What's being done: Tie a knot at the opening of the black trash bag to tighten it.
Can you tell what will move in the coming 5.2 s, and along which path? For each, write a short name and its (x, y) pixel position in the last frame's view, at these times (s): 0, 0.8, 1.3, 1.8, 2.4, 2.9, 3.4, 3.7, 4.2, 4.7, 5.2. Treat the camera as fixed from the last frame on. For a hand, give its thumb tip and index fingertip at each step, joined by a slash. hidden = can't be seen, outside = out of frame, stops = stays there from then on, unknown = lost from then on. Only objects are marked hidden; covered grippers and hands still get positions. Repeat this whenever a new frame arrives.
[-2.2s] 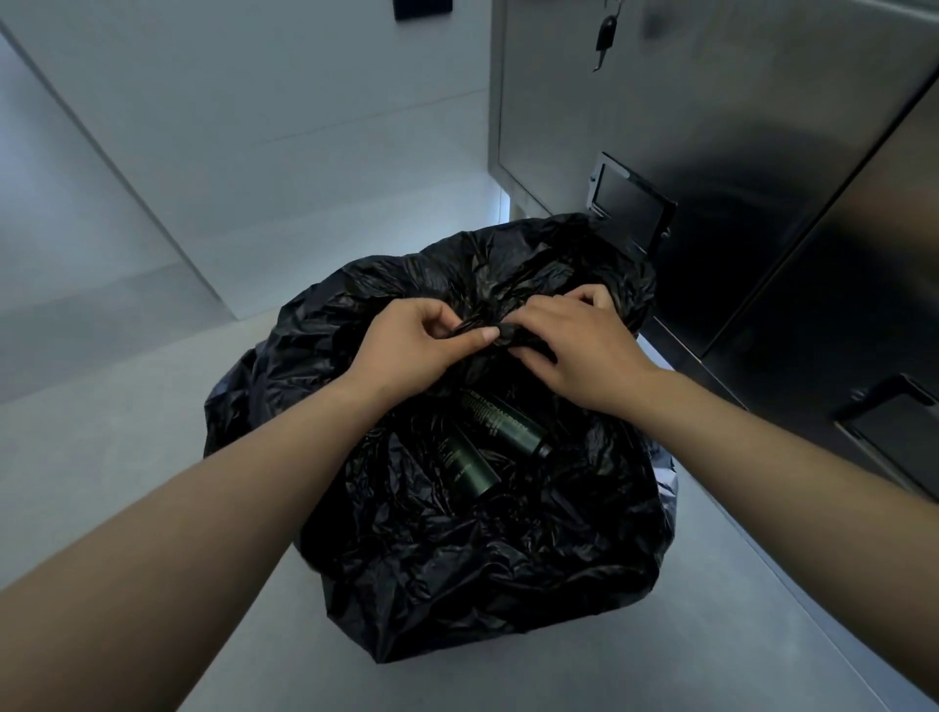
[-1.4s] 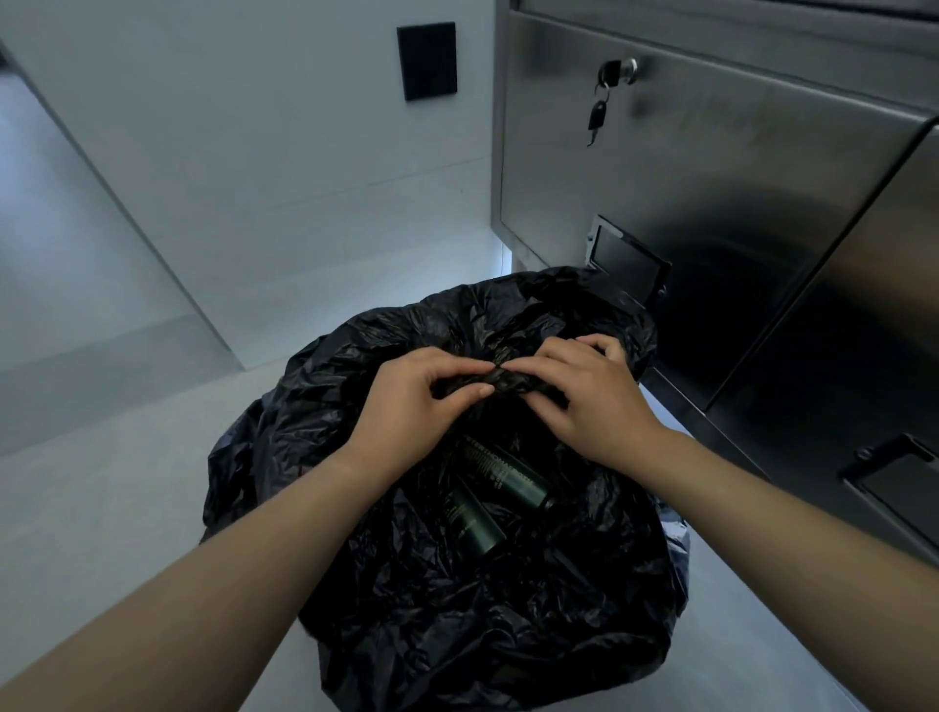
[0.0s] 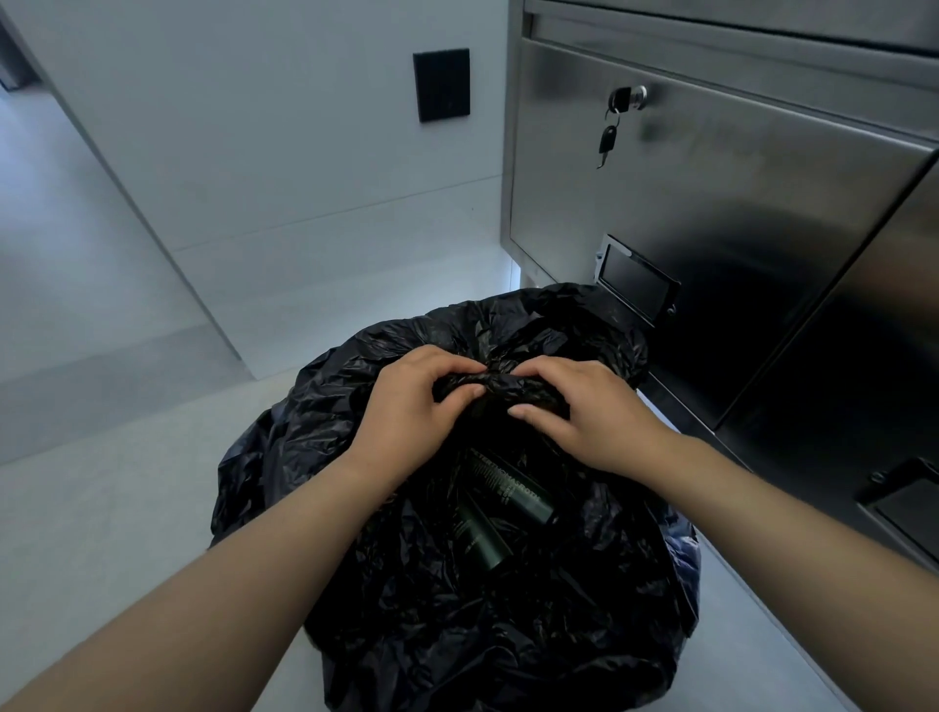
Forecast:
left hand: (482, 387)/(483, 365) (514, 354)/(504, 341) (513, 378)/(487, 352) (495, 390)/(488, 368) (502, 381)/(503, 349) (495, 383)/(499, 374) (492, 381)/(503, 363) (502, 380)/(500, 388) (494, 391)/(491, 402) (492, 383)/(490, 397) (487, 376)/(491, 360)
right hand: (508, 402)/(507, 379) (528, 365)/(526, 351) (517, 396)/(502, 353) (519, 384)/(514, 363) (514, 375)/(510, 344) (500, 413)/(494, 356) (512, 387)/(510, 336) (510, 387)/(513, 348) (511, 381)/(501, 371) (501, 401)/(496, 374) (515, 381)/(512, 370)

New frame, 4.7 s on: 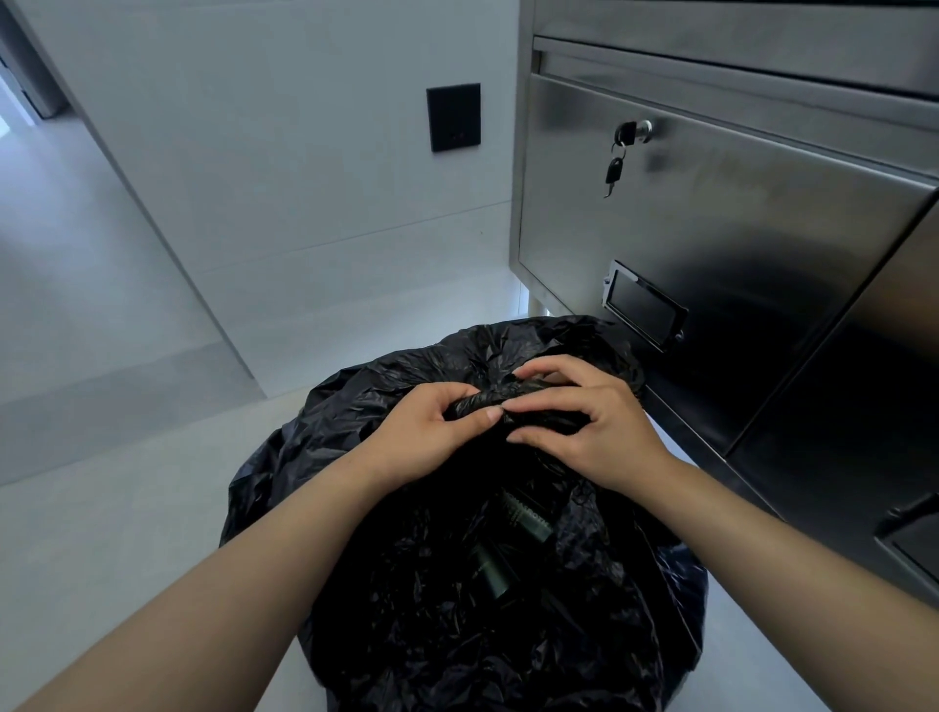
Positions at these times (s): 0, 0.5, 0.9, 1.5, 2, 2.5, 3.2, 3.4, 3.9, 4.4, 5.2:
black plastic trash bag: (478, 526) (480, 524) (484, 520) (486, 513) (477, 533) (420, 497) (336, 428) (333, 427) (335, 466) (386, 457) (380, 491)
left hand: (501, 409)/(498, 423) (496, 402)/(500, 387) (485, 391)/(498, 375) (484, 361)/(491, 347) (488, 395)/(491, 381) (428, 338)/(428, 322) (424, 307)/(453, 317) (450, 346)/(469, 328) (414, 356)/(422, 343) (472, 310)/(488, 324) (446, 315)/(472, 352)
right hand: (510, 427)/(504, 401) (524, 408)/(520, 396) (543, 394)/(540, 381) (583, 342)/(584, 341) (602, 367)/(603, 373) (635, 353)/(627, 350) (591, 373)/(583, 360) (631, 382)/(620, 360) (656, 415)/(631, 411) (748, 357)/(745, 335) (772, 421)/(761, 400)

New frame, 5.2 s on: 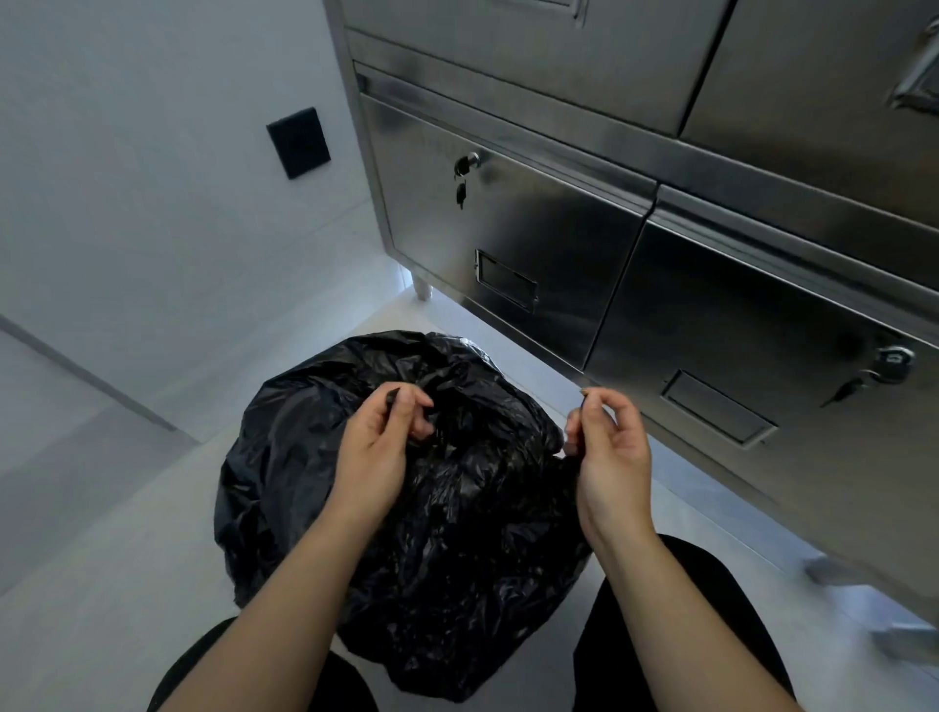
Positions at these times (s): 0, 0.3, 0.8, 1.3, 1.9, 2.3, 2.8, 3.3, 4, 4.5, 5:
black plastic trash bag: (414, 499) (415, 502) (414, 491) (425, 488) (422, 515) (416, 506) (418, 503) (413, 496) (410, 490) (407, 499) (398, 514)
left hand: (407, 386)/(432, 405) (409, 413)/(409, 388) (430, 453)/(430, 453) (462, 407)/(465, 373) (380, 440)/(382, 444) (403, 406)/(409, 399) (415, 420)/(427, 395) (420, 420)/(432, 401) (402, 425)/(420, 409) (350, 439)/(365, 425) (384, 414)/(402, 398)
right hand: (583, 393)/(575, 391) (573, 413)/(556, 394) (564, 462)/(560, 450) (604, 398)/(579, 391) (623, 434)/(610, 439) (612, 412)/(593, 407) (578, 414)/(572, 403) (550, 416)/(543, 405) (597, 418)/(591, 410) (637, 423)/(628, 419) (538, 421)/(527, 419)

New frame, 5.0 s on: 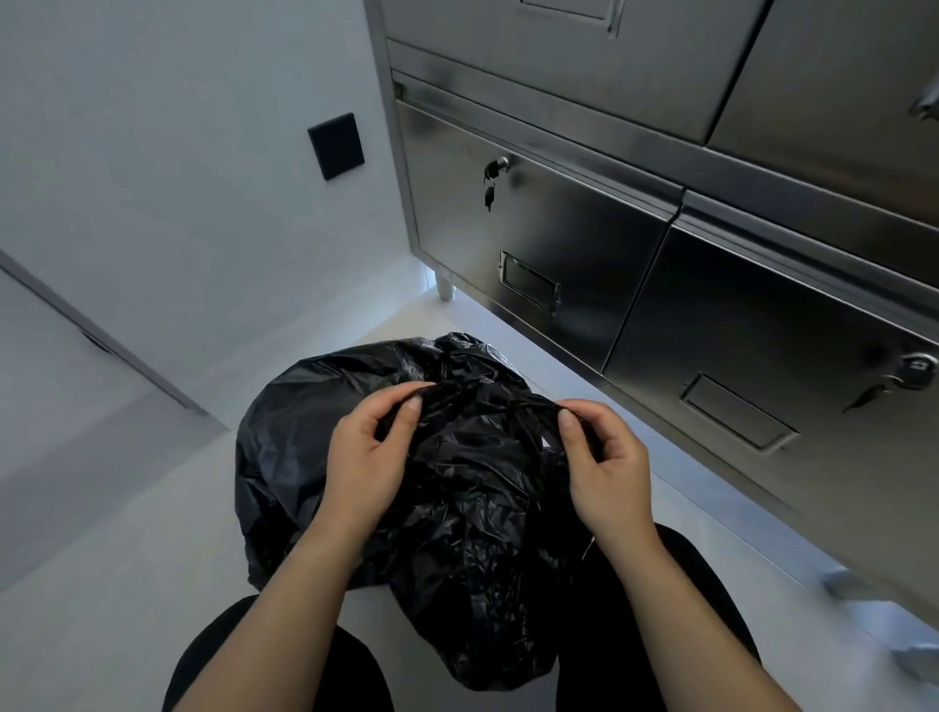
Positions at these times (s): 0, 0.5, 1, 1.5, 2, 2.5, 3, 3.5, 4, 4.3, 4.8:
black plastic trash bag: (425, 492) (429, 502) (438, 505) (441, 507) (446, 506) (439, 504) (435, 501) (434, 504) (430, 495) (424, 501) (415, 499)
left hand: (415, 399)/(433, 384) (407, 436)/(425, 418) (394, 444)/(408, 432) (450, 429)/(470, 409) (467, 426)/(468, 418) (497, 429)/(493, 439) (487, 422)/(457, 391) (492, 465)/(498, 435) (479, 454)/(488, 443) (474, 463)/(479, 448) (450, 456)/(458, 435)
right hand: (561, 412)/(550, 408) (583, 413)/(579, 407) (632, 448)/(626, 443) (562, 439)/(552, 434) (557, 423)/(548, 422) (503, 434)/(521, 419) (502, 460)/(485, 411) (505, 456)/(498, 434) (509, 454)/(486, 430) (491, 469)/(480, 444) (477, 459)/(472, 458)

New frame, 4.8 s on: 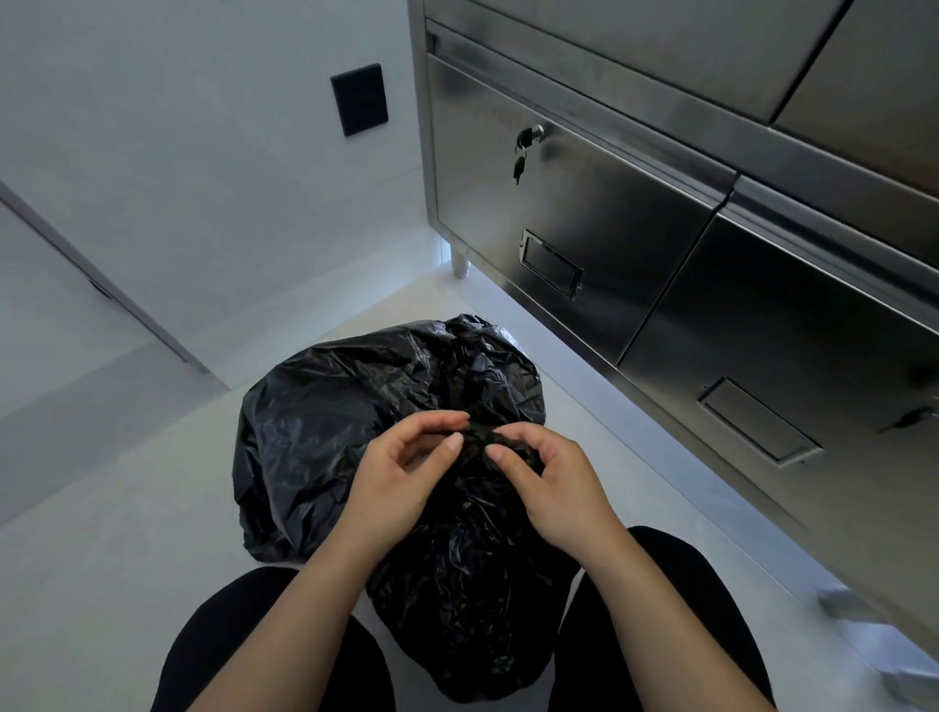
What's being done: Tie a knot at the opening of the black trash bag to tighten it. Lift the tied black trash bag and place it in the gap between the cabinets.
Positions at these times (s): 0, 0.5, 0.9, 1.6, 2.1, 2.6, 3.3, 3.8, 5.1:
black plastic trash bag: (417, 482) (405, 461) (395, 463) (389, 394) hidden hidden hidden hidden hidden
left hand: (457, 439)/(467, 419) (464, 423)/(458, 411) (427, 424)/(445, 423) (393, 324)/(411, 310) unknown
right hand: (486, 446)/(481, 444) (469, 423)/(462, 402) (446, 435)/(446, 433) (460, 359)/(457, 343) unknown

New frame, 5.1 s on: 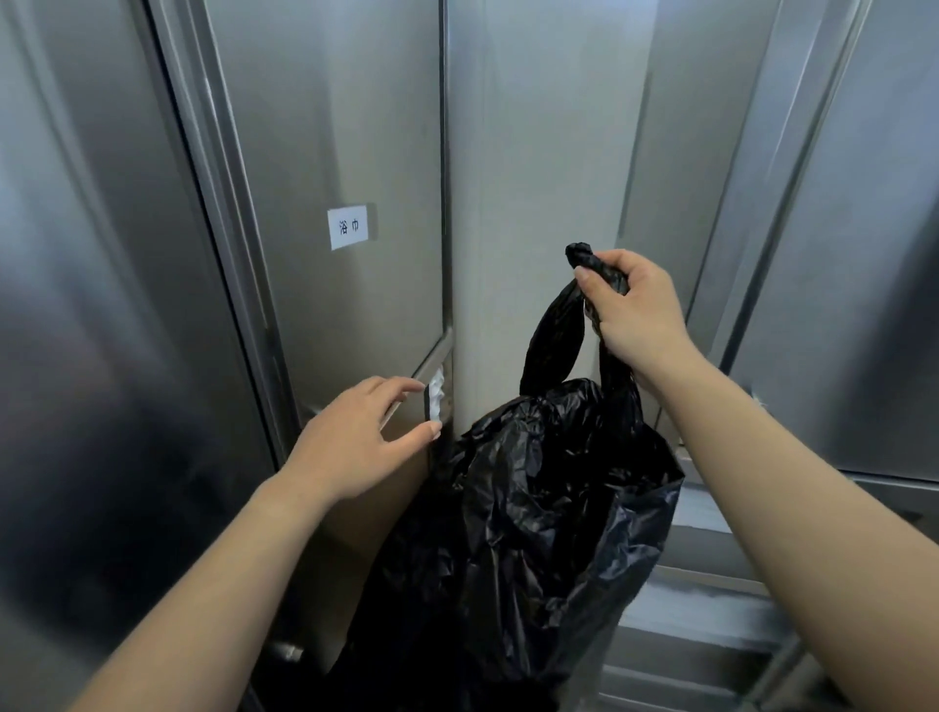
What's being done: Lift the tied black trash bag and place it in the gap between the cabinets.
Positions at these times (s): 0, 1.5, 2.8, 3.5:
black plastic trash bag: (521, 551) (581, 283) (527, 337) (516, 413)
left hand: (438, 421)/(427, 386) (516, 193)/(515, 190) (513, 269)/(514, 272) (504, 354)/(502, 356)
right hand: (578, 268)/(575, 265) (576, 95)/(575, 92) (554, 234)/(556, 229) (540, 351)/(542, 351)

